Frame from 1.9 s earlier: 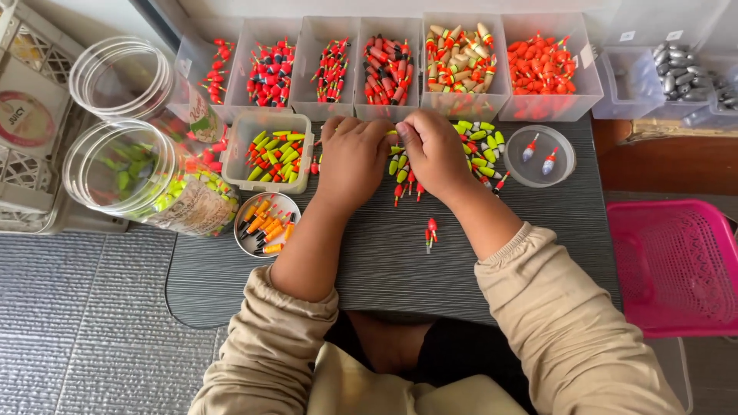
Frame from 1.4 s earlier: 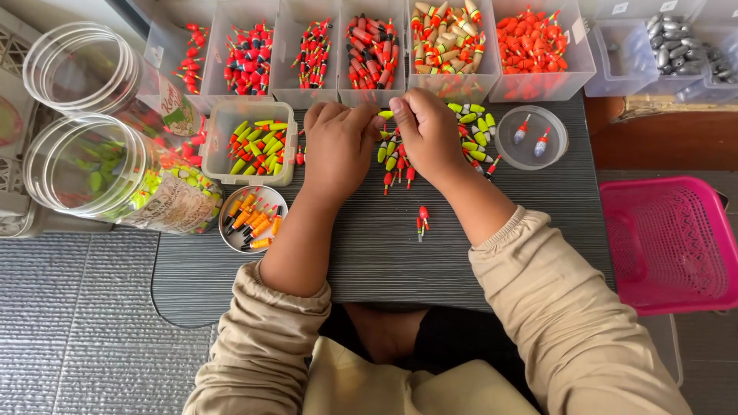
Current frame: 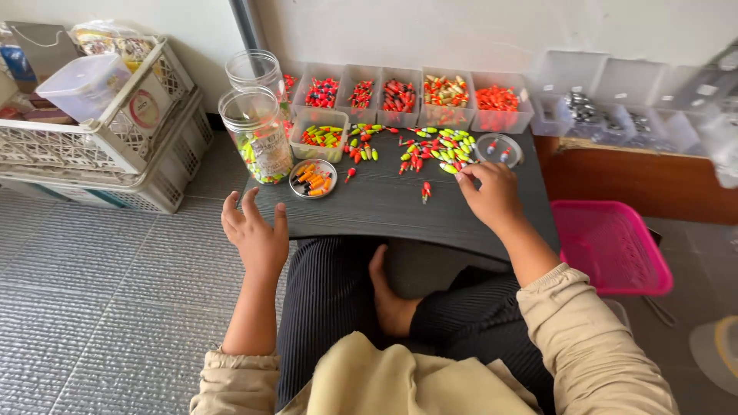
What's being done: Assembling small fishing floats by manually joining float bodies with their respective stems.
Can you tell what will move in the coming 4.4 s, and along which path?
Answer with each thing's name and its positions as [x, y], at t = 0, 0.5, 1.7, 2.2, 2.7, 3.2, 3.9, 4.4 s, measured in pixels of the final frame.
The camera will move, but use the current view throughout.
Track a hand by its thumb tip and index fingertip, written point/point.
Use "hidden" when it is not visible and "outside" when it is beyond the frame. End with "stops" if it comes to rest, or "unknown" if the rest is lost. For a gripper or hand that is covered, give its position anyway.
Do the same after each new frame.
yellow-green and white fishing float: [449, 168] [480, 189] [403, 147] [404, 144] [398, 137] hidden hidden hidden
left hand: [280, 208]/[256, 193] [317, 220]/[290, 200] [397, 147]/[396, 149] [400, 141]/[399, 141] [399, 137]/[395, 130] [300, 91]/[278, 87] [384, 151]/[377, 143] [401, 141]/[401, 134]
right hand: [462, 178]/[463, 175] [494, 195]/[491, 194] [410, 144]/[407, 145] [410, 142]/[409, 146] [408, 139]/[407, 147] [401, 143]/[400, 145] [407, 143]/[406, 130] [413, 136]/[416, 137]

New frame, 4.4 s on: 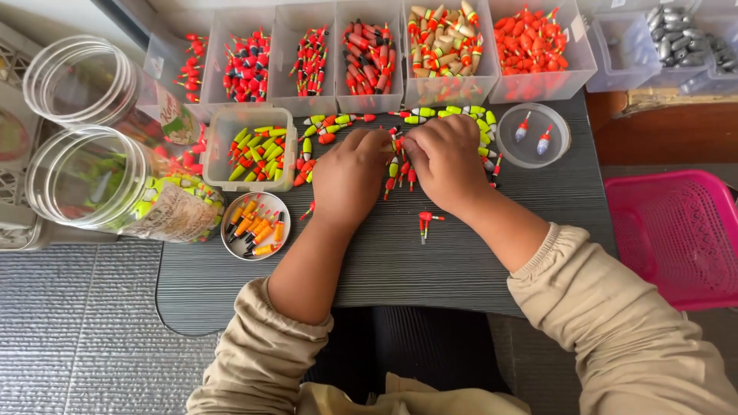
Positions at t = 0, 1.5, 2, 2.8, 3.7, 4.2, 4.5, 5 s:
red float with yellow band: [398, 144] [406, 137] [443, 111] hidden hidden hidden hidden hidden
left hand: [387, 150]/[384, 142] [392, 147]/[392, 147] [378, 141]/[383, 131] [384, 145]/[386, 144] [391, 143]/[393, 155] [392, 142]/[398, 162] [381, 140]/[374, 156] [159, 10]/outside
right hand: [405, 142]/[409, 141] [416, 140]/[419, 155] [442, 112]/[433, 104] [398, 144]/[394, 133] [401, 135]/[400, 138] [401, 143]/[403, 143] [408, 147]/[416, 154] [420, 171]/[432, 164]

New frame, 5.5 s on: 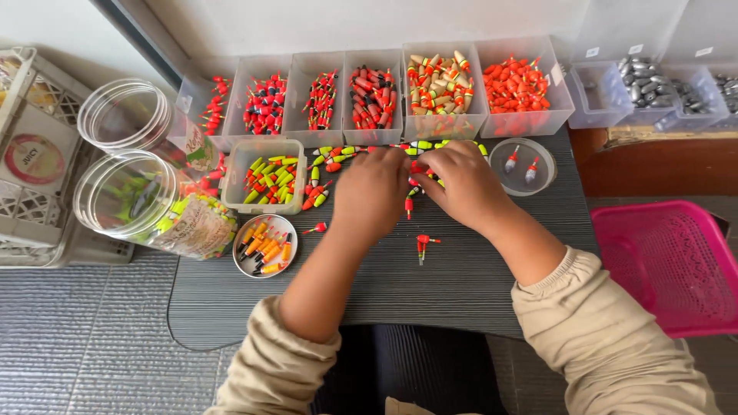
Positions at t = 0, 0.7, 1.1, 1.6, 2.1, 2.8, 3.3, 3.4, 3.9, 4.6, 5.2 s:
red fishing float: hidden hidden hidden hidden hidden hidden [413, 191] [416, 177] [411, 170] [410, 168] [122, 91]
left hand: [406, 164]/[402, 162] [394, 165]/[395, 171] [392, 164]/[397, 171] [393, 167]/[396, 176] [400, 165]/[398, 177] [242, 51]/[239, 44] [405, 177]/[404, 169] [403, 173]/[400, 166] [401, 173]/[403, 176] [399, 166]/[403, 184] [88, 85]/[89, 105]
right hand: [416, 176]/[420, 162] [402, 175]/[403, 164] [402, 172]/[403, 162] [403, 174]/[400, 165] [408, 171]/[410, 168] [409, 191]/[408, 183] [416, 196]/[418, 185] [417, 184]/[413, 168] [412, 171]/[411, 162] [416, 168]/[416, 169] [401, 193]/[395, 186]

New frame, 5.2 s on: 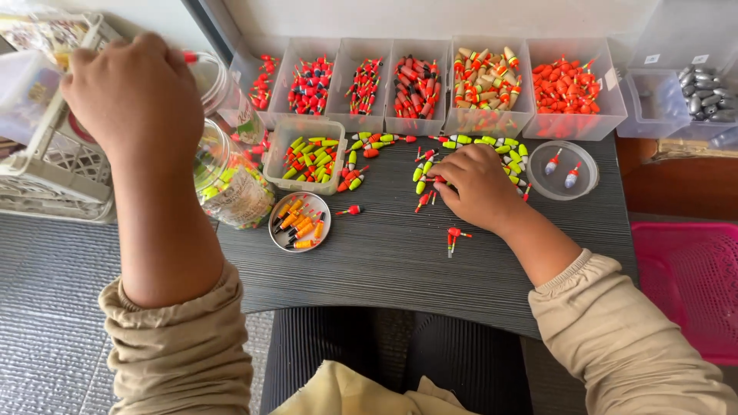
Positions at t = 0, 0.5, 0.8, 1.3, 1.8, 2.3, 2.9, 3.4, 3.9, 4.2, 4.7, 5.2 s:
red fishing float: hidden hidden hidden hidden hidden hidden hidden [436, 179] [448, 174] [447, 154] [444, 159] [370, 78]
left hand: [160, 48]/[157, 67] [442, 151]/[443, 148] [444, 153]/[446, 159] [434, 151]/[442, 166] [436, 153]/[441, 168] [346, 64]/[353, 58] [405, 163]/[415, 161] [419, 191]/[418, 181] [446, 170]/[448, 169] [433, 171]/[439, 167] [426, 167]/[432, 161] [427, 164]/[422, 152]
right hand: [436, 184]/[431, 175] [449, 163]/[452, 147] [451, 158]/[456, 150] [449, 158]/[451, 150] [446, 163]/[450, 153] [445, 165]/[443, 152] [467, 187]/[458, 177] [437, 187]/[435, 174] [449, 161]/[451, 165] [447, 163]/[452, 161] [438, 163]/[442, 159] [366, 81]/[372, 77]

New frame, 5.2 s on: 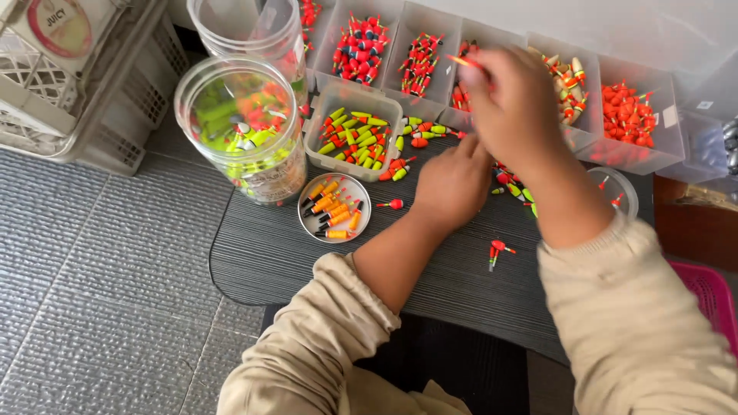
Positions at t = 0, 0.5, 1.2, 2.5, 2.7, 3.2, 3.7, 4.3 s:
red fishing float: hidden hidden hidden hidden hidden hidden [488, 168] [486, 183]
left hand: [486, 170]/[484, 156] [488, 181]/[495, 168] [482, 164]/[484, 162] [496, 181]/[507, 178] [491, 178]/[502, 176] [479, 164]/[491, 157] [478, 164]/[489, 152] [496, 170]/[488, 187]
right hand: [468, 67]/[470, 62] [360, 265]/[386, 227] [451, 220]/[456, 208] [507, 198]/[516, 186] [503, 188]/[514, 182] [491, 184]/[507, 159] [488, 183]/[501, 174] [506, 188]/[501, 187]

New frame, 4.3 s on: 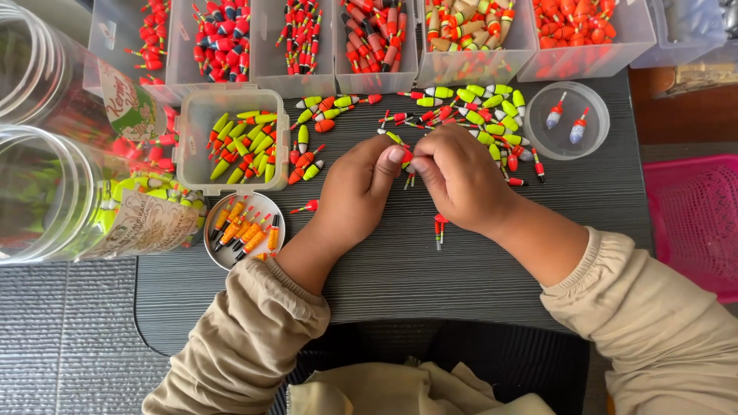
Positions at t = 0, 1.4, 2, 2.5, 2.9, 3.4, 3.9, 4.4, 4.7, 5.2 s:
red fishing float: [406, 156] [206, 3] hidden hidden hidden hidden hidden hidden hidden hidden
yellow-green fishing float: hidden hidden [413, 126] [419, 132] [420, 132] [422, 133] outside hidden hidden hidden
left hand: [396, 144]/[403, 163] [222, 20]/[192, 24] [401, 110]/[398, 128] [400, 121]/[411, 128] [400, 121]/[413, 119] [400, 121]/[420, 125] outside [375, 170]/[394, 147] [379, 150]/[390, 136] [389, 130]/[392, 120]
right hand: [420, 160]/[416, 159] [405, 152]/[414, 140] [428, 133]/[431, 131] [437, 134]/[431, 142] [437, 132]/[436, 140] [439, 133]/[435, 137] [404, 142]/[410, 135] [420, 134]/[427, 136] [420, 131]/[416, 125] [420, 130]/[416, 125]

